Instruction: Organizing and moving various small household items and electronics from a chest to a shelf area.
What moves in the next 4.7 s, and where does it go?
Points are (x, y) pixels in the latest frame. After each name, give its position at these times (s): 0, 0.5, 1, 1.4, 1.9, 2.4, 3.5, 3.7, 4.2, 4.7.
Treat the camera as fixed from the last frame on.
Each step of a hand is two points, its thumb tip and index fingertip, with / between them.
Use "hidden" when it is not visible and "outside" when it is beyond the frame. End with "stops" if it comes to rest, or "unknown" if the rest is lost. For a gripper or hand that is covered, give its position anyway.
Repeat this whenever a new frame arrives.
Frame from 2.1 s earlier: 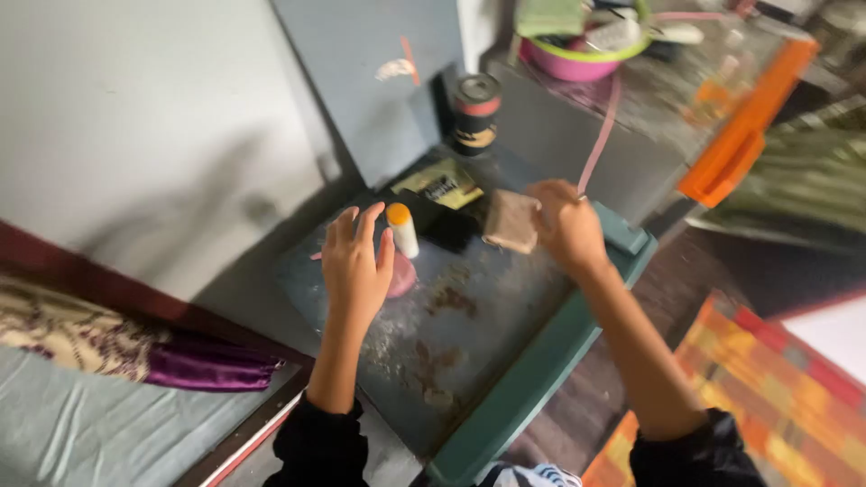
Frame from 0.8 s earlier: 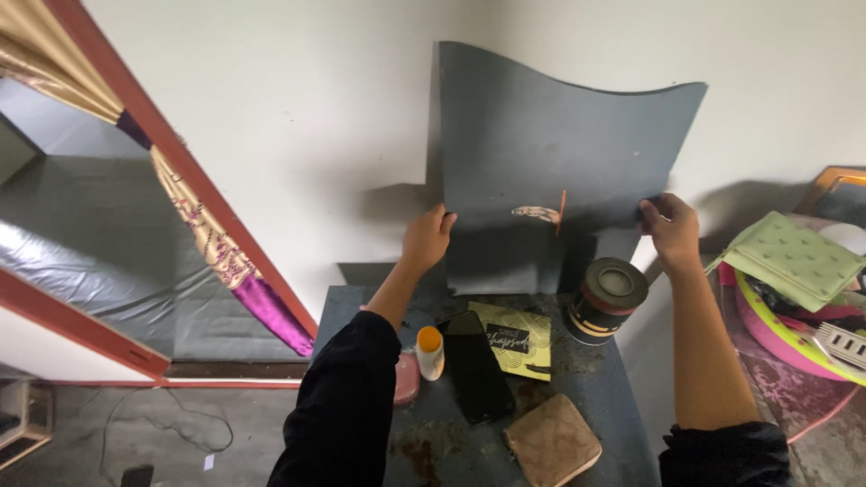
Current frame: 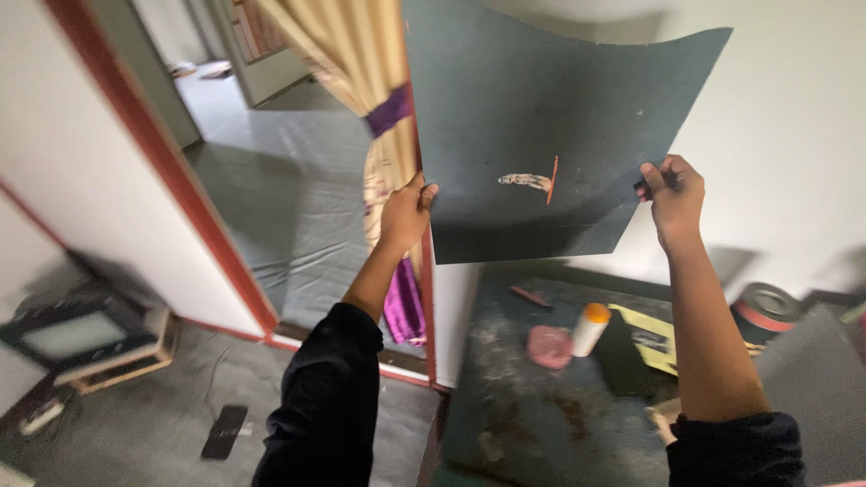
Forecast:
grey board with a wavy edge: (544, 142) (359, 203) (258, 266) (252, 244) (281, 209) (304, 174) (387, 135) (394, 136) (409, 108) (424, 79)
left hand: (435, 185)/(428, 183) (261, 247)/(259, 232) (180, 312)/(180, 307) (194, 284)/(193, 285) (230, 237)/(228, 239) (265, 189)/(266, 187) (353, 139)/(354, 139) (360, 135)/(362, 136) (387, 113)/(391, 114) (402, 77)/(401, 74)
right hand: (643, 166)/(647, 175) (467, 216)/(470, 222) (357, 260)/(362, 265) (328, 243)/(335, 253) (346, 219)/(349, 224) (358, 193)/(361, 193) (429, 158)/(431, 164) (433, 161)/(433, 169) (440, 125)/(442, 131) (447, 96)/(448, 97)

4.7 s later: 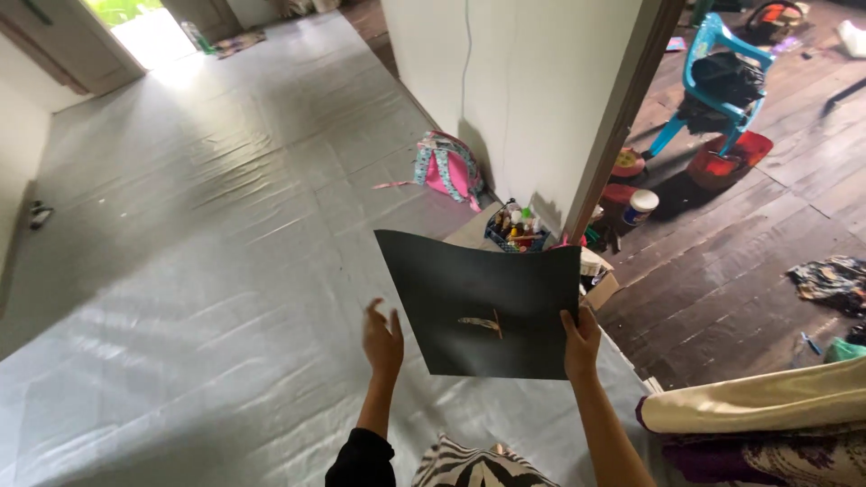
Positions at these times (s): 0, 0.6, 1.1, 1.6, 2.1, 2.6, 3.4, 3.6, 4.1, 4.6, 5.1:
grey board with a wavy edge: (487, 308) (461, 283) (442, 246) (405, 196) (400, 186) (401, 160) (383, 105) (377, 100) (392, 88) (409, 104) (439, 131)
left hand: (393, 309)/(381, 299) (446, 230)/(444, 220) (429, 201)/(432, 196) (393, 172)/(403, 166) (392, 155)/(401, 152) (392, 137)/(399, 132) (368, 76)/(375, 65) (366, 72)/(372, 61) (381, 67)/(389, 56) (398, 92)/(407, 81) (424, 124)/(437, 112)
right hand: (562, 309)/(565, 310) (521, 282)/(521, 283) (492, 249)/(495, 248) (426, 162)/(428, 145) (408, 166)/(410, 160) (407, 150)/(411, 147) (387, 84)/(391, 82) (381, 77)/(386, 73) (396, 72)/(400, 70) (412, 94)/(415, 93) (444, 126)/(447, 124)

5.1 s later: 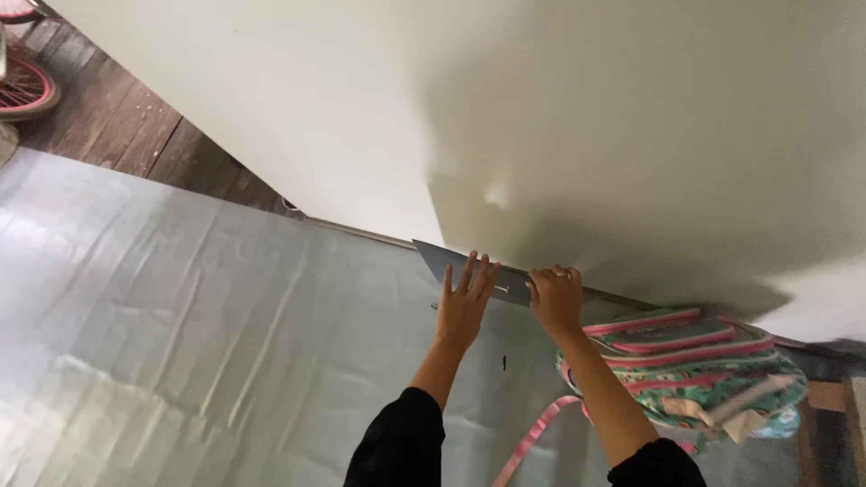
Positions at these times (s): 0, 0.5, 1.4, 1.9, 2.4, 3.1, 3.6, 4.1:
grey board with a wavy edge: (501, 283) (522, 282) (513, 272) (459, 290) (399, 316) (399, 316) (399, 316) hidden
left hand: (474, 299)/(497, 264) (498, 296)/(520, 257) (490, 274)/(507, 238) (420, 303)/(435, 267) (427, 338)/(436, 298) outside outside outside
right hand: (527, 280)/(530, 273) (548, 277)/(551, 274) (558, 281)/(552, 253) (507, 308)/(502, 271) (496, 349)/(502, 308) outside outside unknown

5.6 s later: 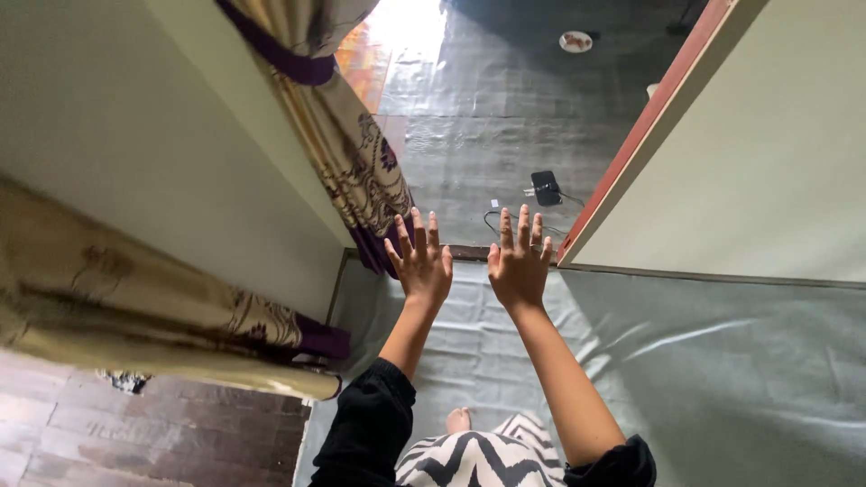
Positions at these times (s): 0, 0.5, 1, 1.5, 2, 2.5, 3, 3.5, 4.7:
left hand: (447, 249)/(431, 215) (450, 147)/(446, 109) (463, 79)/(448, 57) (428, 23)/(411, 0) outside outside outside outside outside
right hand: (494, 248)/(506, 210) (504, 130)/(514, 95) (504, 59)/(511, 34) (464, 4)/outside outside outside outside outside outside

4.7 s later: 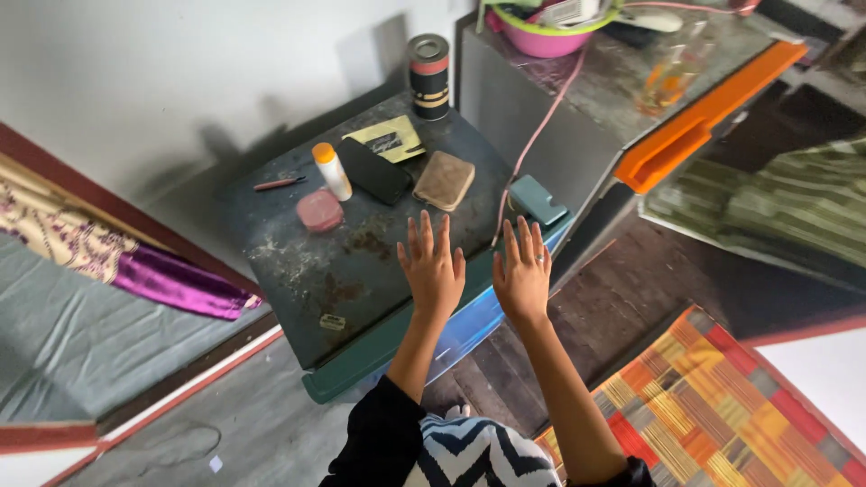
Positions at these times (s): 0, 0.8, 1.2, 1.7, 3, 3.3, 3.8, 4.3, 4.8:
black can with a red band: (429, 77) (429, 77) (429, 77) (429, 77) (429, 77) (429, 77) (425, 59) (437, 64) (399, 158)
left hand: (458, 252)/(444, 217) (407, 180)/(381, 160) (404, 170)/(379, 148) (401, 164)/(378, 142) (415, 155)/(396, 133) (403, 163)/(380, 141) (398, 178)/(376, 159) (405, 179)/(376, 159) (428, 179)/(362, 158)
right hand: (498, 253)/(509, 220) (456, 123)/(453, 88) (440, 114)/(438, 81) (435, 106)/(437, 75) (460, 109)/(462, 75) (434, 98)/(447, 54) (415, 89)/(432, 47) (433, 99)/(440, 52) (420, 192)/(387, 141)

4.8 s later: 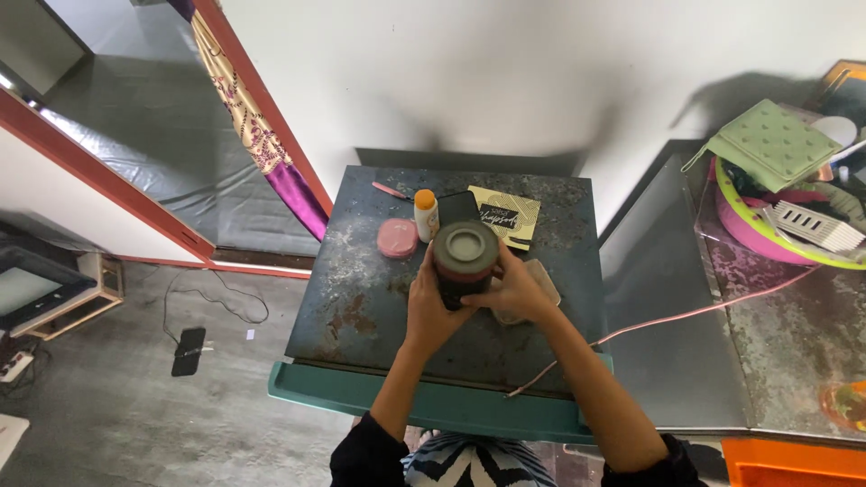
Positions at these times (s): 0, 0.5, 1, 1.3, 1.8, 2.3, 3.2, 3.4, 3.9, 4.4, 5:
black can with a red band: (464, 262) (512, 254) (598, 252) (490, 258) (377, 299) (285, 315) (29, 303) (34, 257) (57, 158) (77, 75) outside
brown zip wallet: (533, 287) (533, 287) (533, 287) (533, 287) (496, 308) (398, 318) (109, 267) (95, 232) (96, 139) (128, 66) outside
left hand: (477, 299)/(429, 241) (525, 293)/(484, 234) (597, 297)/(560, 230) (506, 291)/(453, 242) (408, 321)/(344, 289) (336, 338)/(275, 298) (107, 312)/(21, 316) (107, 269)/(27, 270) (114, 182)/(58, 173) (122, 105)/(83, 93) (167, 32)/(135, 17)
right hand: (465, 303)/(477, 235) (536, 278)/(542, 239) (644, 281)/(649, 262) (545, 276)/(547, 255) (521, 333)/(490, 279) (434, 344)/(416, 280) (157, 292)/(158, 244) (139, 260)/(143, 214) (137, 170)/(144, 134) (162, 98)/(173, 69) (200, 32)/(213, 7)

